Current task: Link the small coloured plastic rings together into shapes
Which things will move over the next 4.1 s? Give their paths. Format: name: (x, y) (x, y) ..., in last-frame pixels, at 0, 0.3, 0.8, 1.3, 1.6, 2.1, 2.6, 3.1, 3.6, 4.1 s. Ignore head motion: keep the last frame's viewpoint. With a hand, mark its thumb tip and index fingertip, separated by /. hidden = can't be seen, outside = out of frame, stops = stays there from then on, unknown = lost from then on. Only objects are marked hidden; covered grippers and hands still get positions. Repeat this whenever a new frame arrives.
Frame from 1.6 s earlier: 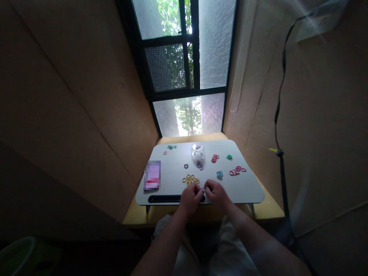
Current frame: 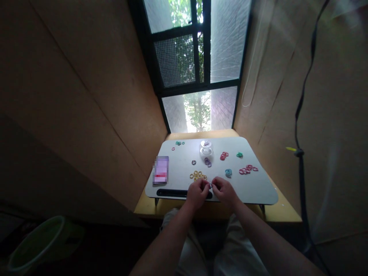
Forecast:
small blue plastic ring: (210, 185) (210, 185) (209, 178) (224, 167) (226, 169) hidden hidden hidden hidden hidden
small red plastic ring: (173, 149) (173, 149) (173, 149) (173, 149) (173, 149) (173, 149) (173, 149) (173, 148) (179, 149) (211, 186)
left hand: (208, 185)/(208, 186) (209, 185)/(208, 187) (208, 177)/(206, 179) (223, 167)/(223, 167) (225, 167)/(225, 167) (221, 162)/(219, 163) (165, 146)/(164, 148) (174, 150)/(174, 150) (182, 151)/(181, 150) (212, 190)/(208, 190)
right hand: (213, 185)/(213, 188) (213, 184)/(213, 188) (215, 182)/(214, 186) (213, 188)/(218, 193) (213, 189)/(217, 193) (213, 189)/(219, 193) (212, 189)/(219, 193) (213, 189)/(219, 193) (212, 188)/(218, 193) (211, 186)/(210, 189)

